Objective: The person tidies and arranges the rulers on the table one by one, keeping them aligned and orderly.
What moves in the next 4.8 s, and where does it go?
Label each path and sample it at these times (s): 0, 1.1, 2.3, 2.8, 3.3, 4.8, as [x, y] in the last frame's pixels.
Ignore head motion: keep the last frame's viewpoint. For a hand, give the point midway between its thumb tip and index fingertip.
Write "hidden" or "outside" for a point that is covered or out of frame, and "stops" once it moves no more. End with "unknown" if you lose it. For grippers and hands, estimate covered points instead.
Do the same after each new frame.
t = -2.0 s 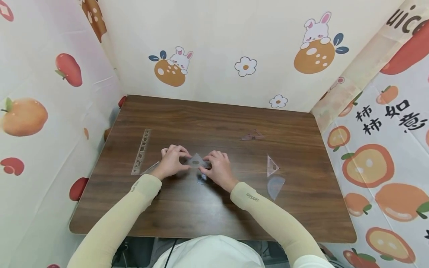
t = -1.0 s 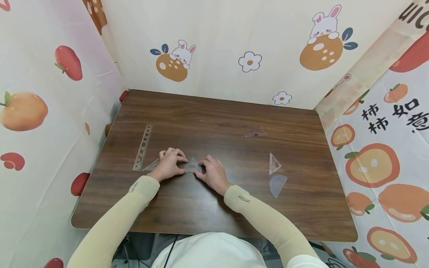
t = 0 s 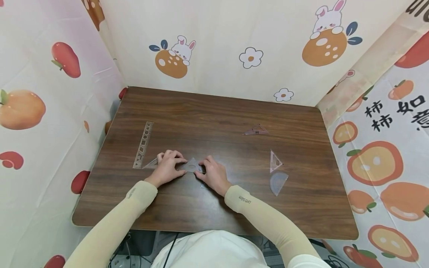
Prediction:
left hand: [186, 168] [183, 168] [190, 163] [208, 157] [228, 153] [256, 158]
right hand: [197, 169] [195, 167] [202, 165] [224, 159] [248, 157] [281, 164]

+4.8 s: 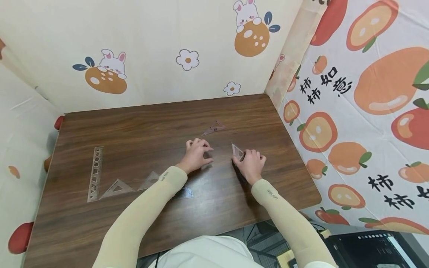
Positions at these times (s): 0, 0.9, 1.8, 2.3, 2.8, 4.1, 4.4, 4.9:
pale pink transparent set square: [237, 153] [224, 155] [221, 156] [220, 157] [215, 157] [185, 170] stops
left hand: [213, 156] [213, 155] [216, 158] [216, 159] [211, 160] [180, 174] stops
right hand: [239, 156] [229, 155] [227, 157] [225, 159] [220, 159] [191, 172] stops

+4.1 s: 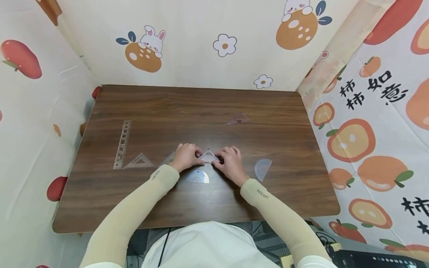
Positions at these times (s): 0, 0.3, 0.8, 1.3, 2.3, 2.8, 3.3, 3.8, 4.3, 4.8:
left hand: [203, 160] [202, 161] [201, 162] [200, 162] [198, 163] [197, 163] [196, 161] [193, 172] [190, 180] [191, 180]
right hand: [214, 159] [212, 160] [212, 160] [211, 161] [210, 162] [210, 161] [211, 158] [207, 166] [203, 176] [202, 179]

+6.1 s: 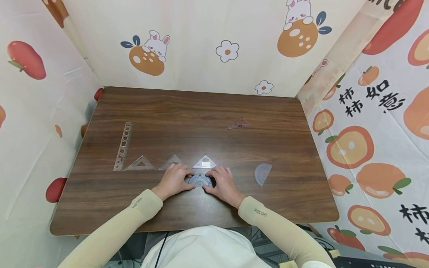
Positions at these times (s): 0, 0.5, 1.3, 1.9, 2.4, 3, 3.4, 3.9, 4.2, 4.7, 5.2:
clear protractor with blue markings: [199, 180] [209, 174] [231, 161] [235, 161] stops
left hand: [194, 183] [202, 176] [225, 163] [229, 163] [228, 164] [228, 164] [227, 164] [231, 161] [239, 161] [256, 167] [265, 176]
right hand: [204, 182] [213, 175] [235, 163] [238, 163] [237, 163] [237, 163] [237, 163] [244, 159] [254, 157] [264, 160] [268, 166]

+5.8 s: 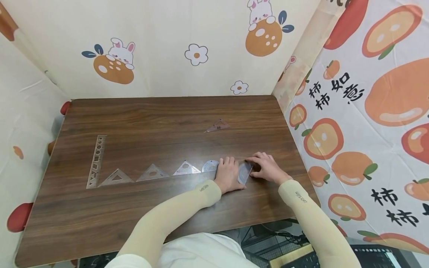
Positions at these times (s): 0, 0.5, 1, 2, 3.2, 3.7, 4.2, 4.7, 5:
frosted gray protractor: [245, 172] [245, 168] [245, 166] [239, 161] stops
left hand: [241, 177] [240, 174] [239, 169] [234, 163] [232, 163] [232, 163] [226, 151] [218, 137] [211, 132]
right hand: [248, 167] [250, 167] [250, 166] [244, 163] [243, 163] [243, 163] [243, 152] [240, 139] [237, 134]

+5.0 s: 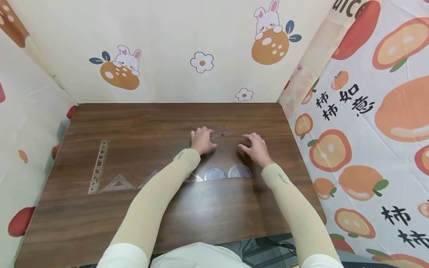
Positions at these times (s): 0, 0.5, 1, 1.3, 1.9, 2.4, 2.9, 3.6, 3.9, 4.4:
narrow purple transparent set square: [223, 133] [223, 133] [222, 134] [222, 134] [231, 138] [253, 142] [269, 159] [275, 167] stops
left hand: [215, 139] [210, 139] [211, 139] [212, 140] [221, 142] [243, 146] [260, 162] [265, 173] stops
right hand: [241, 142] [235, 137] [231, 135] [230, 137] [240, 140] [262, 145] [279, 162] [284, 171] stops

